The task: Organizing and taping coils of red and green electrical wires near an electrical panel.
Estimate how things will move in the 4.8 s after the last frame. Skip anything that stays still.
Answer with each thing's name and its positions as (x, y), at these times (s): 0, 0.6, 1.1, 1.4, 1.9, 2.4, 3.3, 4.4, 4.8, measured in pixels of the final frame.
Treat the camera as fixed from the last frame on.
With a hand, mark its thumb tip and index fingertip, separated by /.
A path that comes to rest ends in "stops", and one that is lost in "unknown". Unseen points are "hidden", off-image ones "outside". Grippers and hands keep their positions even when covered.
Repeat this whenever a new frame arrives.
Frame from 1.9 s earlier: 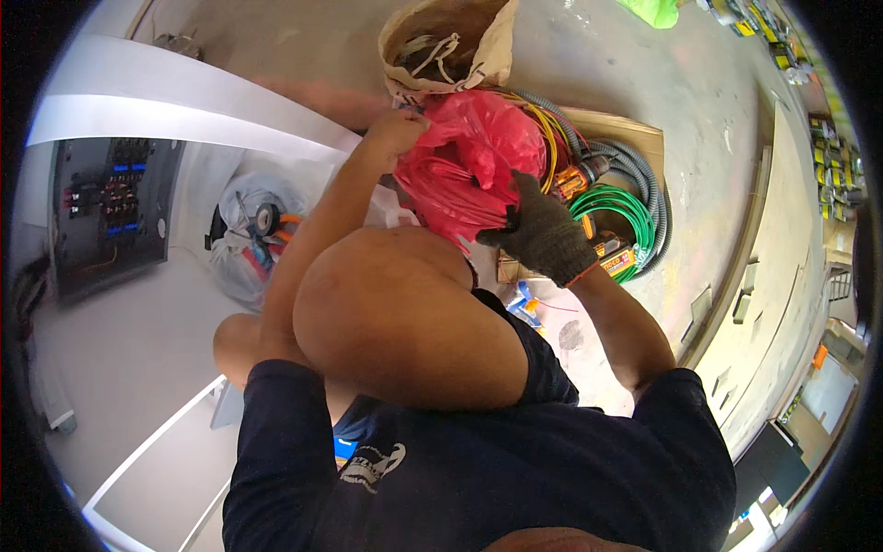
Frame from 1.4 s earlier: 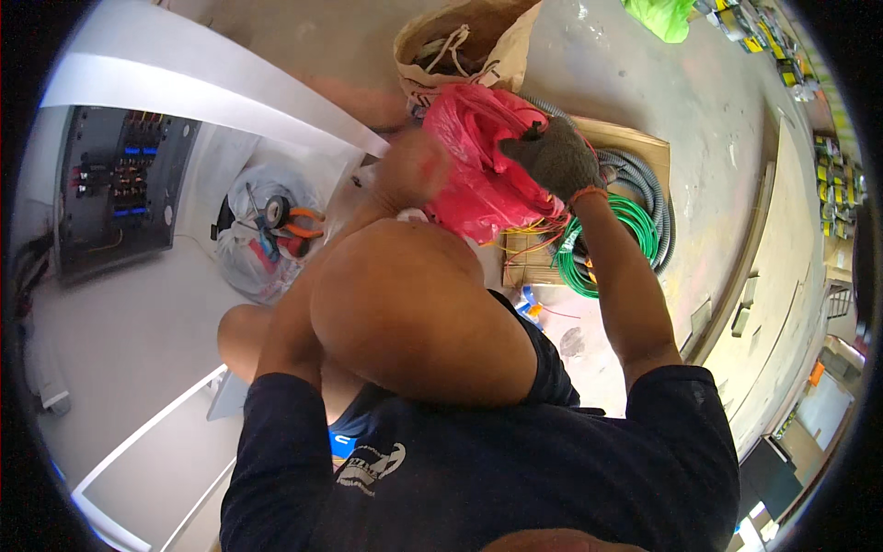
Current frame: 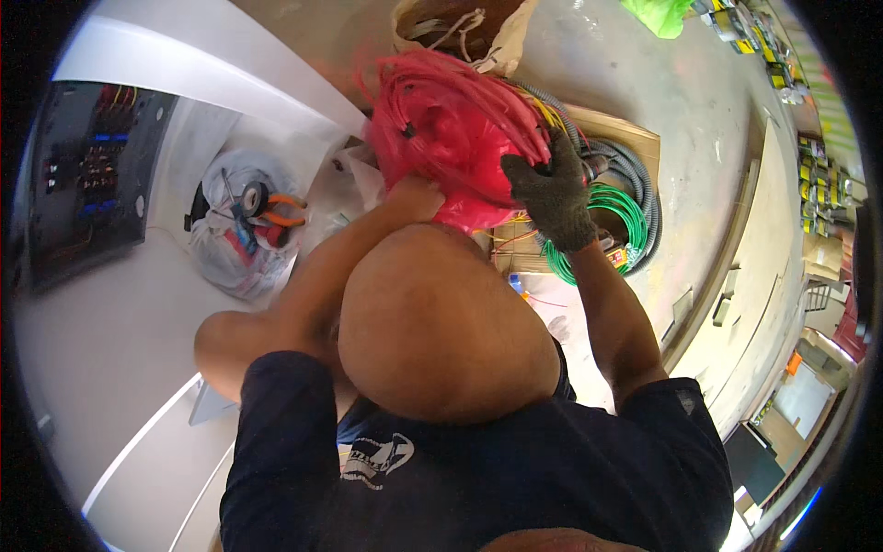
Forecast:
red plastic bag: (455, 155) (459, 151) (477, 146) (499, 148) (501, 151) (506, 146) (521, 167) (534, 178) (545, 207)
coil of red wire: (458, 117) (460, 95) (464, 179) (483, 190) (482, 170) (482, 170) (488, 183) hidden hidden
left hand: (427, 216)/(433, 201) (406, 246)/(412, 239) (374, 207)/(375, 198) (406, 182)/(401, 181) (448, 205)/(445, 188) (469, 186)/(473, 169) (434, 194)/(430, 188) (379, 181)/(396, 156) (331, 172)/(338, 135)
right hand: (503, 162)/(526, 142) (471, 152)/(494, 135) (536, 217)/(545, 179) (547, 204)/(552, 177) (510, 154)/(523, 129) (508, 204)/(513, 188) (531, 209)/(533, 205) (556, 191)/(557, 185) (567, 229)/(580, 222)

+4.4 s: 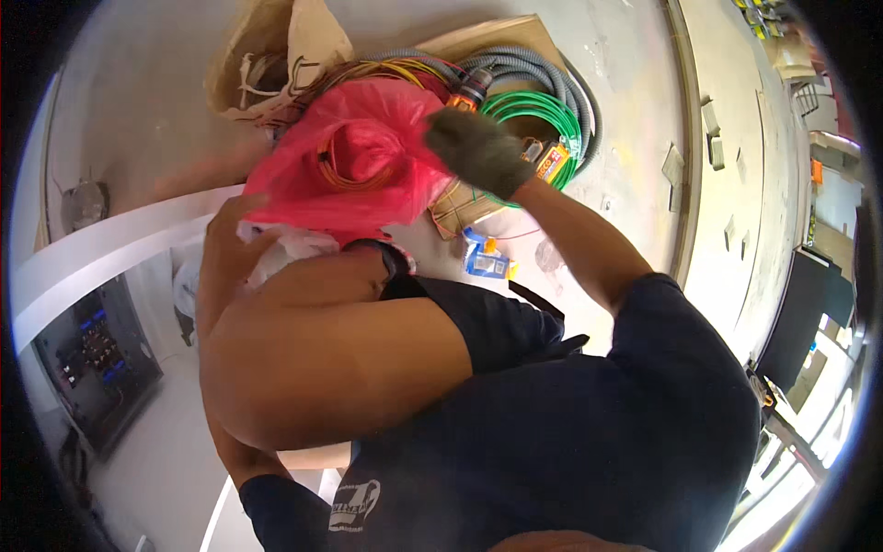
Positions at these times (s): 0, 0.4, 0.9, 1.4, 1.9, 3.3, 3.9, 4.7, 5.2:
red plastic bag: (356, 159) (252, 272) stops
coil of green wire: (531, 142) (527, 149) (534, 143) (663, 100) (224, 429) (290, 367) (288, 367) (295, 375) (261, 378)
left hand: (272, 235)/(273, 207) (206, 270)/(194, 243) (223, 455)/(207, 444) (265, 527)/(247, 522) (296, 507)/(261, 477) (259, 396)/(250, 391) (263, 398)/(274, 389) (299, 373)/(291, 366) (253, 422)/(247, 410)
right hand: (428, 140)/(432, 132) (485, 161)/(497, 145) (498, 167)/(505, 149) (627, 158)/(626, 144) (271, 435)/(221, 441) (307, 369)/(289, 355) (317, 385)/(312, 357) (354, 399)/(330, 399) (280, 402)/(283, 381)

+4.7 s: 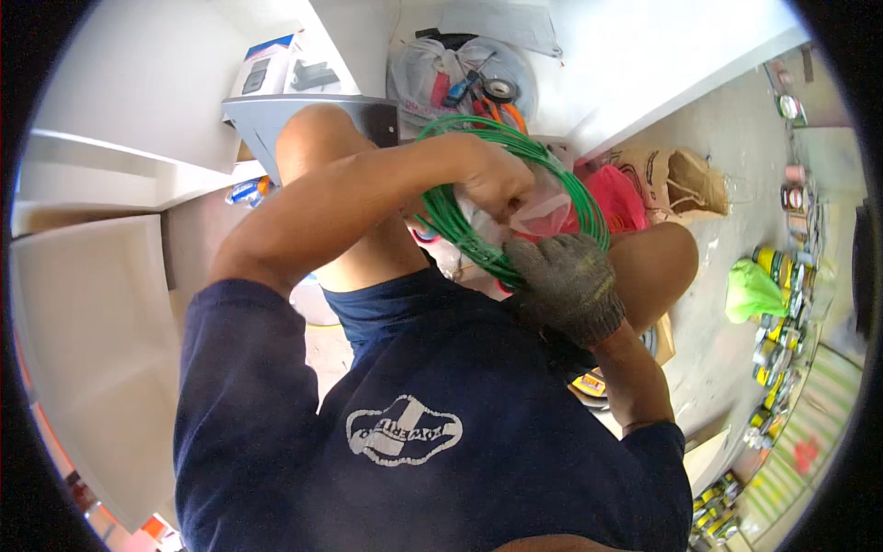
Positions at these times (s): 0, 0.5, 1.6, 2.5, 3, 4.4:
coil of green wire: (510, 203) (550, 180) (568, 174) (622, 201) (613, 155) (521, 150)
left hand: (514, 207)/(512, 197) (537, 168)/(548, 166) (590, 173)/(574, 154) (549, 67)/(552, 122) (564, 70)/(552, 68) (398, 66)/(448, 89)
right hand: (517, 275)/(520, 251) (587, 225)/(583, 224) (614, 211)/(604, 203) (703, 248)/(686, 246) (717, 191)/(701, 163) (494, 281)/(503, 255)

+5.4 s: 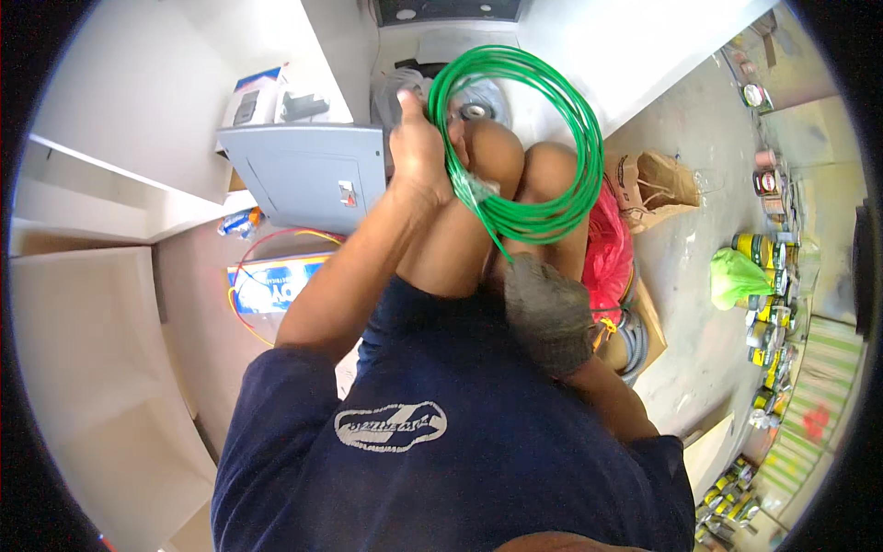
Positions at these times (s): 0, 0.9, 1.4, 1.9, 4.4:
coil of green wire: (516, 145) (564, 130) (496, 112) (481, 47) (459, 110)
length of red wire: (273, 235) (273, 235) (273, 235) (273, 235) (192, 248)
left hand: (404, 94)/(459, 115) (505, 85)/(493, 77) (428, 62)/(414, 63) (409, 23)/(412, 34) (163, 92)/(192, 110)
right hand: (519, 287)/(522, 278) (636, 103)/(647, 57) (809, 202)/(807, 193) (800, 319)/(797, 329) (492, 121)/(479, 74)

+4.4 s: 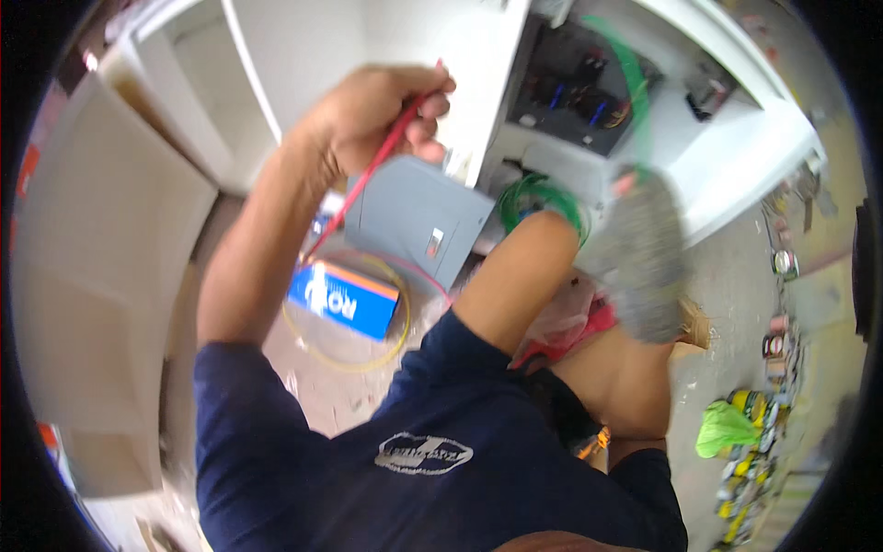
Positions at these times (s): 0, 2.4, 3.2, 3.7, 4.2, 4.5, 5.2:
length of red wire: (362, 186) (417, 206) (505, 366) (541, 382) (522, 371) (492, 366) (512, 362)
left hand: (439, 68)/(449, 97) (184, 302)/(178, 298) (524, 254)/(516, 250) (561, 259)/(545, 237) (562, 257)/(558, 235) (566, 267)/(569, 272) (562, 259)/(564, 267)
right hand: (614, 213)/(616, 183) (585, 208)/(585, 200) (565, 279)/(565, 273) (592, 302)/(593, 294) (581, 312)/(582, 306) (545, 325)/(549, 310) (531, 282)/(533, 269)

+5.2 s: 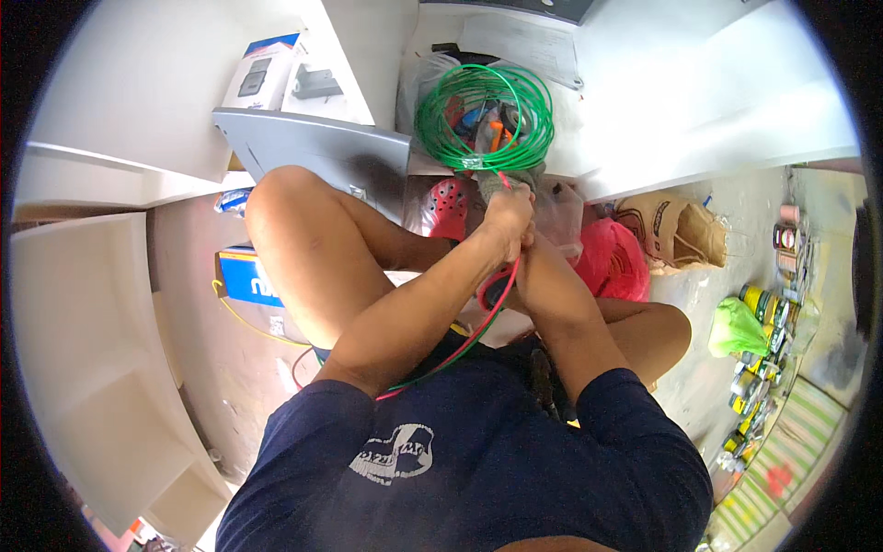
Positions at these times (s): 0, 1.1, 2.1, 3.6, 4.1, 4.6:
length of red wire: (490, 315) (437, 310) (441, 309) (440, 296) stops
orange-handled pliers: (498, 135) (514, 217) (518, 194) (595, 246) (587, 246) (583, 249)
left hand: (528, 187)/(532, 198) (472, 208)/(471, 212) (474, 215)/(476, 207) stops
right hand: (496, 211)/(496, 192) (524, 231)/(516, 208) (547, 211)/(532, 197) (601, 280)/(602, 270) stops

